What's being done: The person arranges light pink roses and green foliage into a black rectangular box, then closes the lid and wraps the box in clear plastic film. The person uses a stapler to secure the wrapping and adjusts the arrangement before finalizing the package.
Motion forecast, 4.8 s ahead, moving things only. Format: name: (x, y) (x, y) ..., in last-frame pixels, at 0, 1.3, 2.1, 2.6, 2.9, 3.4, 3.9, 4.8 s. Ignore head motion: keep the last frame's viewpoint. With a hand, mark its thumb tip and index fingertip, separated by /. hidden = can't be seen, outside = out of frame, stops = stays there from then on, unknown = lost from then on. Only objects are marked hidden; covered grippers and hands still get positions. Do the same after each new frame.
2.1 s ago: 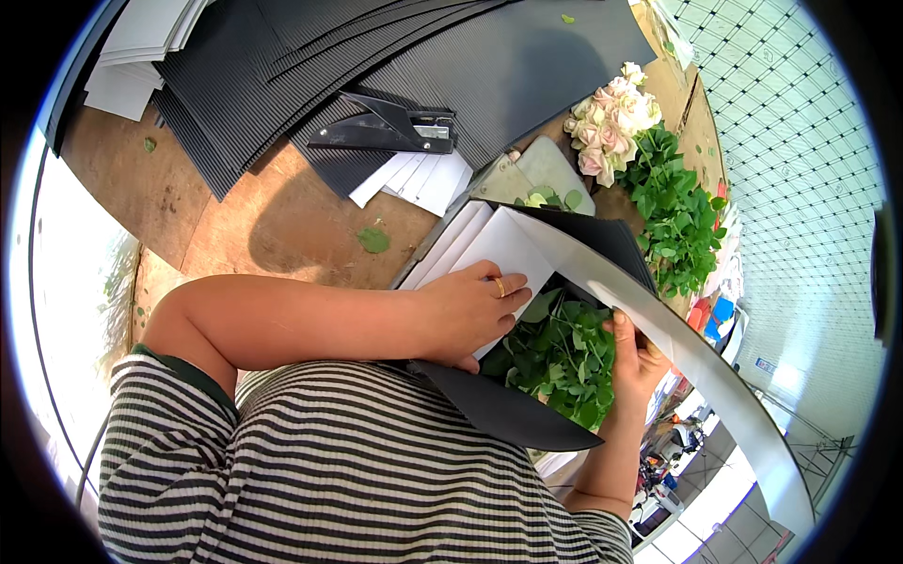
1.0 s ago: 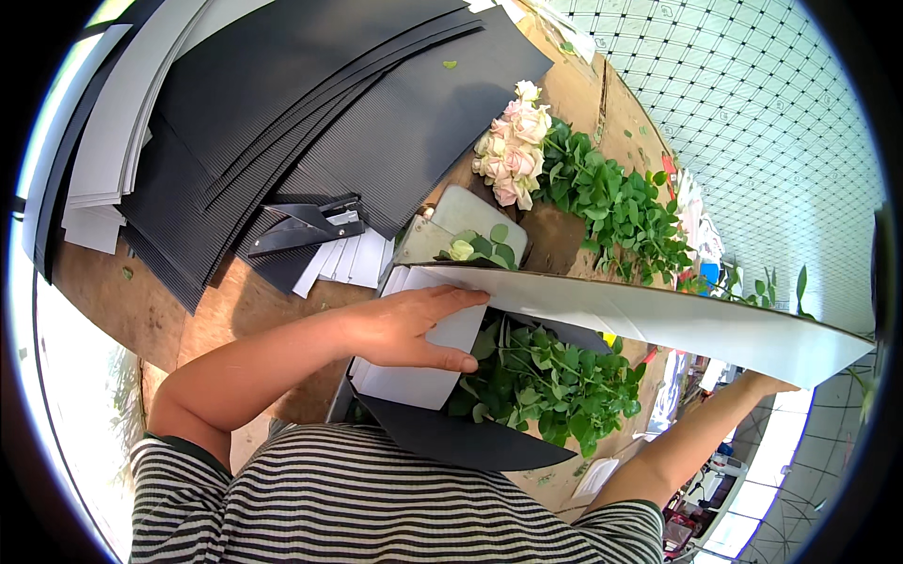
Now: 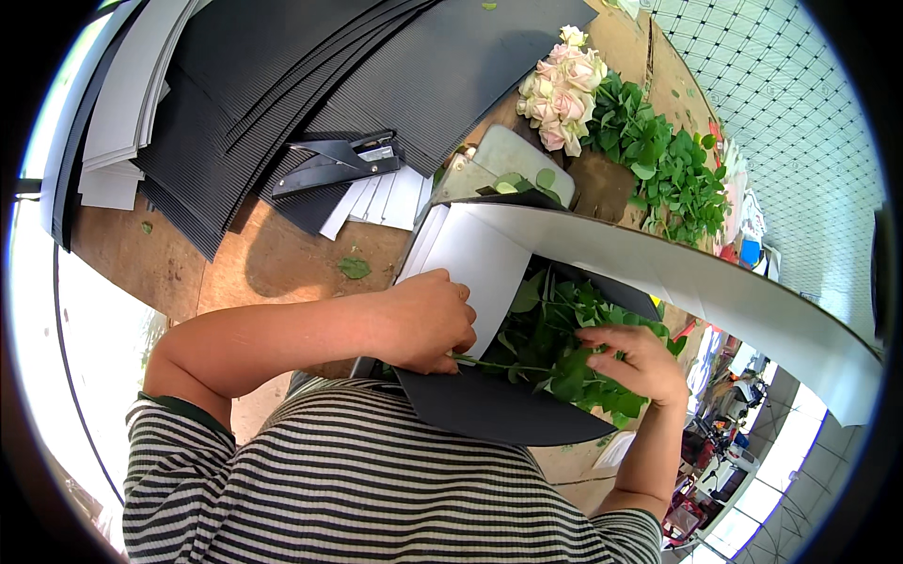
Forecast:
light pink rose: hidden (548, 300) (464, 316) (528, 302) (530, 351) (462, 300) (456, 313) (459, 341)
left hand: (448, 370)/(449, 349) (436, 362)/(446, 342) (420, 357)/(443, 350) (442, 351)/(460, 346) (462, 320)/(473, 316) (448, 371)/(460, 348) (426, 363)/(454, 348) (443, 371)/(465, 329)
right hand: (591, 358)/(580, 334) (608, 358)/(618, 307) (533, 349)/(529, 316) (548, 324)/(543, 304) (547, 361)/(534, 346) (479, 373)/(470, 358) (491, 330)/(485, 312) (593, 419)/(580, 372)

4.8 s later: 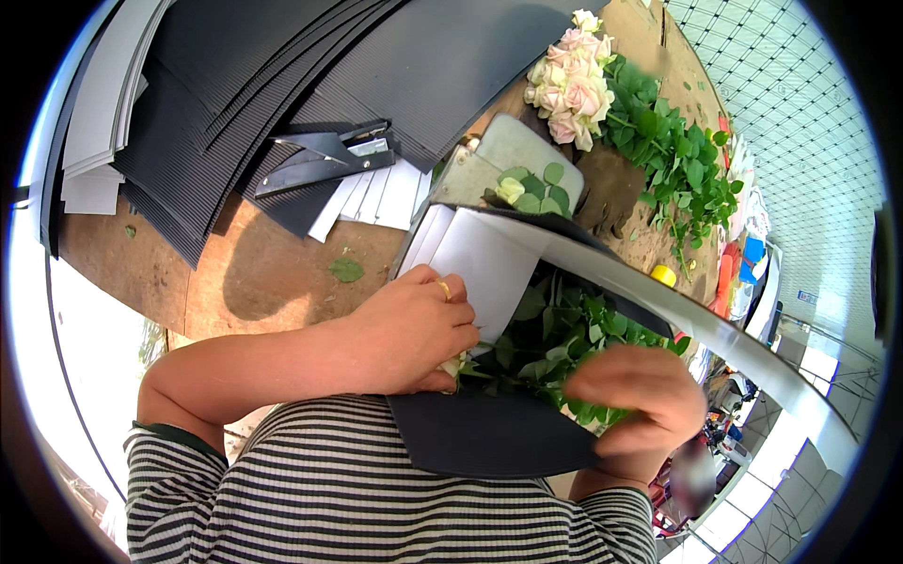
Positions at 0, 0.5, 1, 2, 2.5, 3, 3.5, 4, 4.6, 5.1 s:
light pink rose: (569, 127) (578, 142) hidden (477, 292) (475, 334) (473, 308) (475, 318) (473, 288) (469, 291) (485, 328)
light pink rose: hidden hidden hidden hidden hidden (586, 82) hidden (604, 351) (498, 266) (493, 280)
left hand: (442, 383)/(465, 340) (442, 383)/(460, 343) (443, 379)/(461, 339) (425, 375)/(461, 336) (438, 377)/(487, 310) (438, 383)/(479, 319) (439, 371)/(478, 317) (434, 369)/(471, 309) (441, 375)/(474, 311) (452, 386)/(504, 316)
right hand: (597, 444)/(586, 397) (618, 160)/(617, 144) unknown

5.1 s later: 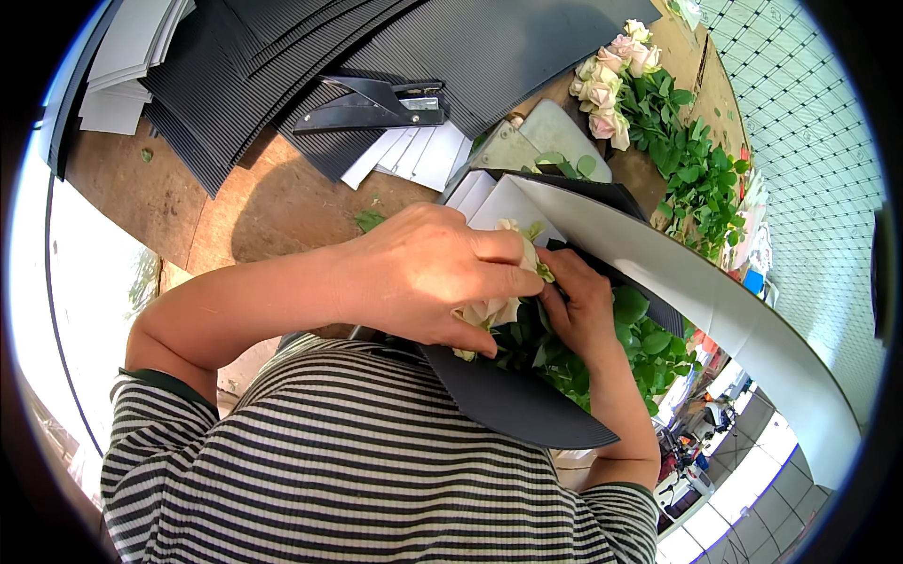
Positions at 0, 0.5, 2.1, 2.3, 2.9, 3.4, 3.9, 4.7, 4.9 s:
long white cardboard divider strip: (663, 268) (663, 268) (663, 268) (663, 268) (663, 268) (663, 268) (671, 294) (489, 343) (465, 341)
light pink rose: (639, 59) (639, 59) (564, 263) (554, 274) (541, 232) (530, 233) (522, 217) hidden hidden
left hand: (471, 350)/(533, 285) (454, 344)/(542, 276) (454, 326)/(481, 261) (459, 329)/(468, 269) (459, 347)/(522, 259) (518, 329)/(535, 292) (504, 303)/(522, 267) (491, 331)/(505, 318) (470, 328)/(490, 312)
right hand: (538, 284)/(532, 250) (808, 423)/(813, 420) (584, 290)/(590, 252) (574, 294)/(588, 251) (554, 253)/(557, 233) (552, 258)/(553, 233) (738, 404)/(753, 368) (513, 380)/(491, 357) (652, 290)/(643, 245)

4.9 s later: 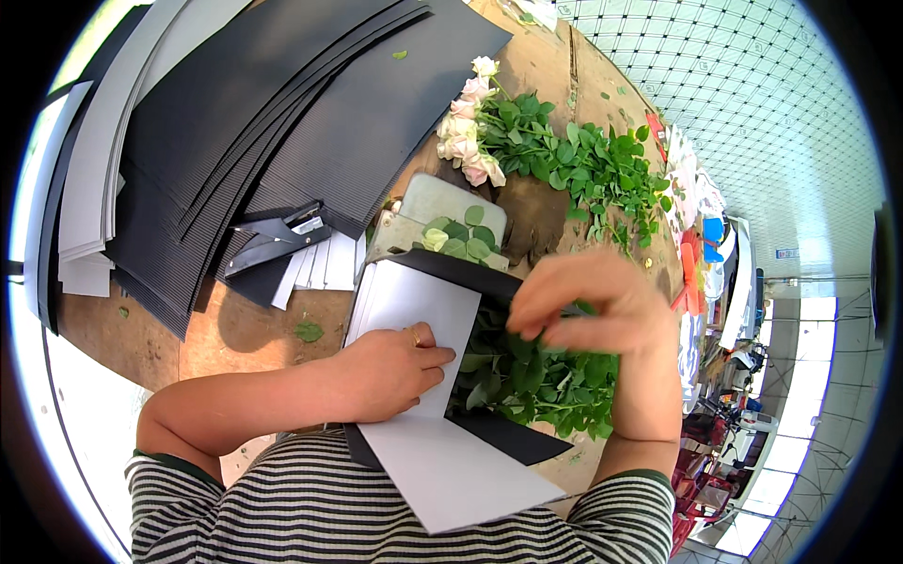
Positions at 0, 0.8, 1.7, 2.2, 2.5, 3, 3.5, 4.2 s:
light pink rose: (480, 169) (530, 211) (505, 334) (421, 410) (407, 409) (404, 414) (396, 406) (403, 410)
light pink rose: hidden hidden hidden (506, 202) (506, 202) (501, 202) (726, 163) (518, 257)
light pink rose: hidden (497, 112) (497, 112) (497, 112) (497, 112) (497, 112) (497, 112) (524, 194)
left hand: (413, 397)/(427, 379) (414, 405)/(429, 389) (439, 350)/(463, 341) (425, 426)/(420, 407) (421, 428)/(414, 409) (416, 426)/(409, 410) stops
right hand: (539, 317)/(511, 283) (595, 199)/(596, 185) (619, 401)/(608, 377) (543, 418)/(531, 405) (646, 219)/(640, 206) (544, 214)/(537, 197) (685, 162)/(689, 152) (556, 220)/(544, 206)

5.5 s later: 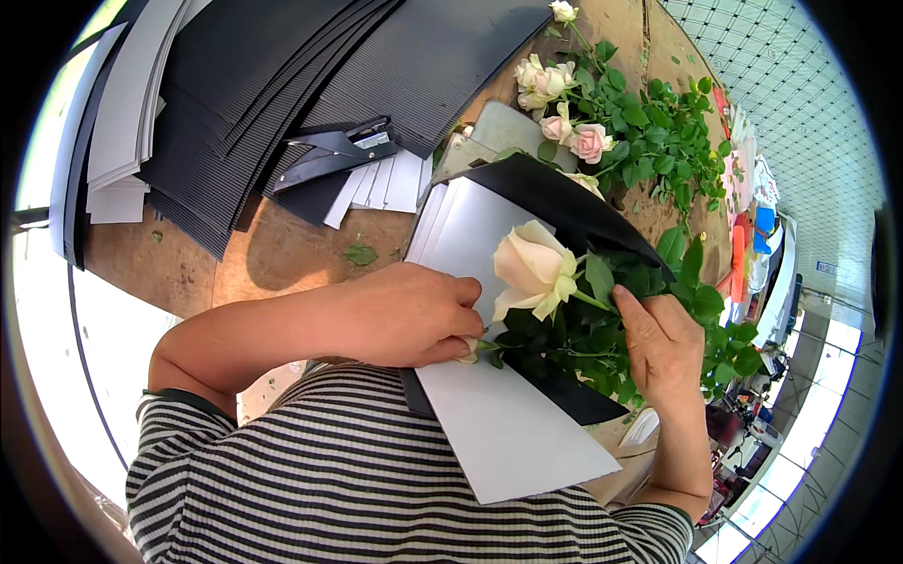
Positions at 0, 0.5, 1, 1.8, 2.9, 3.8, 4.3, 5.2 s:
light pink rose: (581, 185) (581, 185) (581, 185) (581, 185) (625, 148) (545, 167) stops
light pink rose: (533, 271) (493, 280) (482, 313) (475, 330) (453, 328) (460, 334) (474, 330) (475, 332)
light pink rose: (590, 142) (590, 142) (590, 142) (590, 142) (631, 58) (803, 96) (817, 228) (498, 270)
left hand: (458, 353)/(463, 337) (448, 349)/(465, 335) (428, 344)/(458, 336) (460, 359)/(483, 320) (452, 355)/(474, 312) (453, 355)/(481, 317) (455, 348)/(484, 310) (446, 354)/(482, 310)
right hand: (628, 327)/(615, 289) (540, 327)/(541, 294) (520, 326)/(507, 311) (542, 335)/(533, 311) (642, 160)/(643, 144) (791, 154)/(790, 145) (794, 312)/(803, 301) (521, 298)/(520, 280)

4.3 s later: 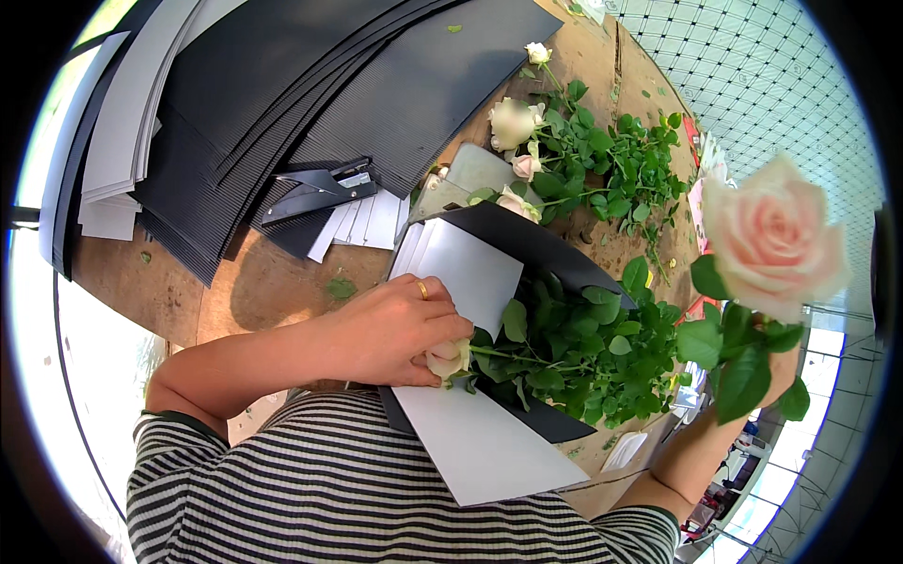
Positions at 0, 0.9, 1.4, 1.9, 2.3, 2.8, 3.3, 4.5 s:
light pink rose: (516, 206) (516, 206) (516, 206) (516, 222) (672, 254) (477, 278) (475, 274) (443, 277)
light pink rose: (772, 237) (468, 300) (476, 334) (450, 324) (443, 299) (453, 311) (471, 325) (445, 322)
light pink rose: (526, 166) (526, 166) (526, 166) (526, 166) (526, 166) (526, 166) (526, 166) (743, 185)
left hand: (430, 374)/(456, 338) (422, 379)/(454, 338) (448, 369)/(482, 302) (436, 383)/(466, 311) (428, 378)/(458, 308) (437, 376)/(470, 306) (444, 376)/(474, 310) (423, 378)/(457, 316)
right hand: (755, 317)/(764, 305) (490, 326)/(489, 309) (495, 335)/(489, 314) (566, 211)/(562, 196) (705, 267)/(716, 234) (526, 296)/(521, 278) (502, 306)/(504, 299) (712, 169)/(719, 153)

